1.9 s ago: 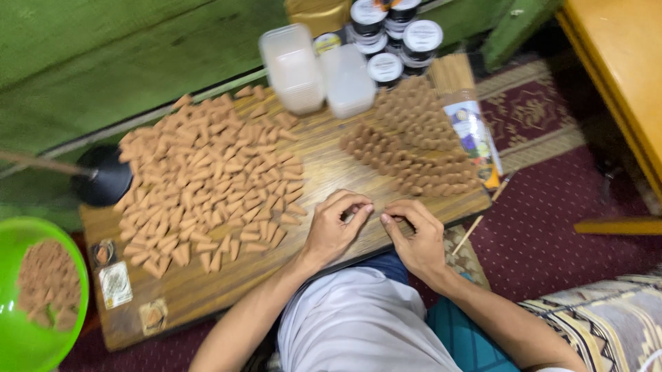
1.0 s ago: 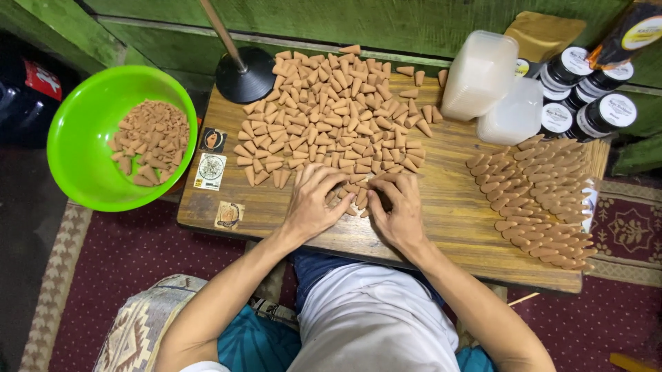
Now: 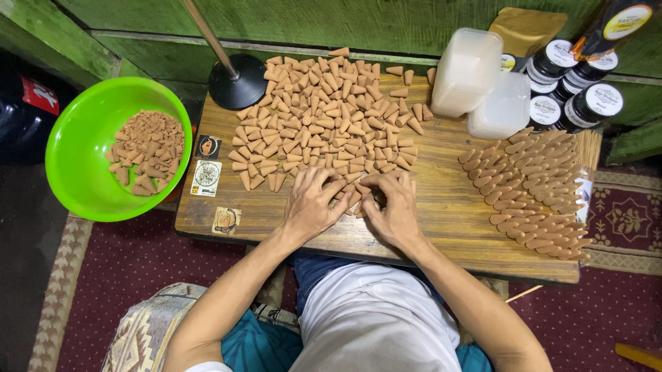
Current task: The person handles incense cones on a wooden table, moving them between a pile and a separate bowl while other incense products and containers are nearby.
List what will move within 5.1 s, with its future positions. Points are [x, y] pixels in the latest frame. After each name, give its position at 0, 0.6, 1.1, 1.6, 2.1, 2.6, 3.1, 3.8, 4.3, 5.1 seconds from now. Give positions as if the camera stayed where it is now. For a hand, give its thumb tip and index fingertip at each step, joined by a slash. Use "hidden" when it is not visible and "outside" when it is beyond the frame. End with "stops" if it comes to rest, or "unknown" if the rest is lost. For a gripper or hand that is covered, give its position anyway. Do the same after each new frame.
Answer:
brown incense cone: [353, 178] [379, 186] [460, 209] [496, 209] [502, 210] [501, 212] [501, 212] [502, 212] [502, 211] [494, 210]
left hand: [348, 194]/[344, 186] [372, 189]/[374, 186] [453, 209]/[459, 203] [490, 210]/[495, 206] stops
right hand: [366, 198]/[362, 188] [381, 193]/[382, 180] [459, 223]/[463, 207] [481, 238]/[495, 215] [479, 243]/[493, 218] [473, 245]/[489, 222] stops

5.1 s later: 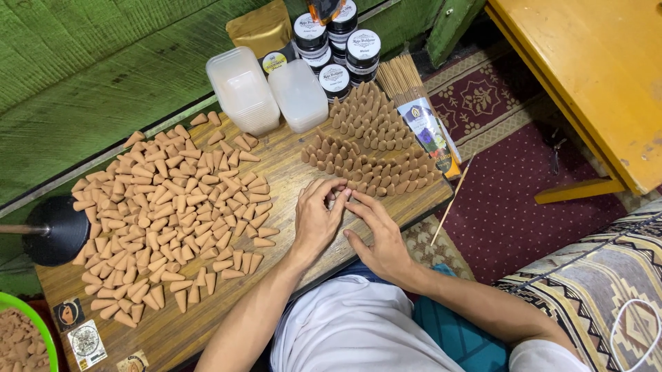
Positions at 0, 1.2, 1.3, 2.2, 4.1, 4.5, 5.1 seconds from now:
left hand: [348, 192]/[347, 184] [357, 190]/[348, 182] [356, 190]/[347, 182] [353, 189]/[349, 183] [352, 194]/[346, 185] [347, 238]/[340, 229] outside/[240, 371]

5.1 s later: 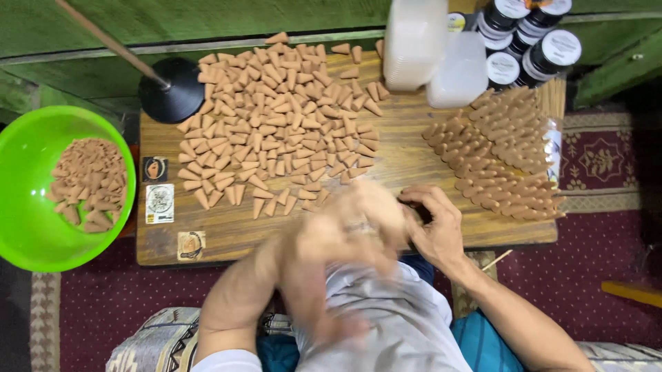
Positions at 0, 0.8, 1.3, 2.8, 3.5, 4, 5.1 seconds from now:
brown incense cone: hidden hidden hidden [271, 130] [280, 111] [280, 111] [304, 112]
left hand: [338, 357]/[390, 299] [292, 134]/[276, 109] [275, 126]/[266, 109] [260, 114]/[259, 130] [271, 113]/[263, 92] [269, 111]/[256, 85] [301, 121]/[303, 109]
right hand: [398, 205]/[401, 198] [296, 106]/[295, 93] [294, 122]/[284, 107] [281, 136]/[280, 121] [289, 116]/[288, 107] [290, 117]/[291, 107] [308, 123]/[304, 111]

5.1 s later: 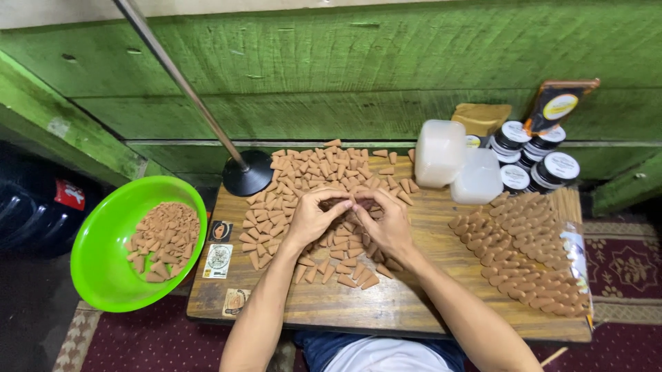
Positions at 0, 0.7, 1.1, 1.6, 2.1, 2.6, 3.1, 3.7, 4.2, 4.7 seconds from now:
brown incense cone: [352, 198] [462, 266] [484, 268] stops
left hand: [350, 205]/[352, 196] [457, 269]/[462, 264] [478, 269]/[482, 264] [474, 269]/[479, 260] [477, 270]/[480, 261] [489, 267]/[483, 260] [485, 268]/[481, 257] [480, 270]/[482, 257] [480, 273]/[483, 262] [481, 272]/[481, 264]
right hand: [353, 207]/[352, 197] [455, 296]/[464, 269] [465, 307]/[477, 277] [461, 307]/[472, 278] [461, 307]/[470, 279] [458, 308]/[464, 289] [462, 307]/[466, 292] stops

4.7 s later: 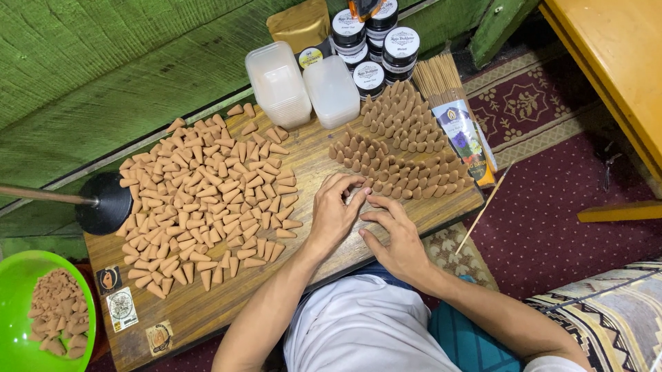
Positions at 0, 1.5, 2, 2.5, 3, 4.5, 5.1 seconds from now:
left hand: [368, 190]/[365, 182] [366, 191]/[365, 183] [365, 190]/[365, 182] [364, 190]/[364, 182] [359, 196]/[359, 185] [236, 264]/[210, 249] [159, 281]/[149, 278]
right hand: [362, 231]/[361, 218] [361, 229]/[360, 218] [360, 229]/[360, 218] [361, 229]/[361, 218] [359, 228]/[358, 215] [250, 229]/[248, 220] [215, 276]/[207, 257]

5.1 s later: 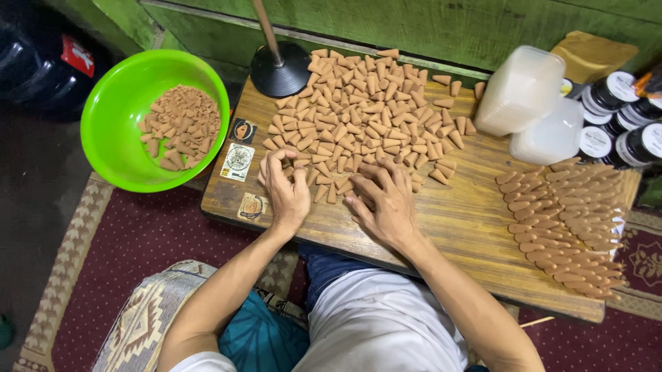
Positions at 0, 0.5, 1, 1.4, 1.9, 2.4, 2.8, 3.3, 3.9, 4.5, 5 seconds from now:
left hand: [299, 167]/[295, 159] [311, 177]/[312, 167] [315, 176]/[318, 171] [316, 169]/[302, 143] [346, 175]/[311, 130] [358, 202]/[349, 146] [355, 224]/[349, 169] [360, 215]/[357, 163] [383, 190]/[372, 145] [379, 191]/[361, 154] [362, 167]/[359, 157]
right hand: [347, 200]/[352, 180] [335, 187]/[337, 174] [348, 179]/[342, 173] [342, 180]/[340, 172] [343, 168]/[356, 133] [352, 193]/[348, 167] [358, 218]/[353, 182] [378, 163]/[382, 146] [377, 151]/[374, 144] [367, 160]/[370, 156] [366, 164]/[370, 156]

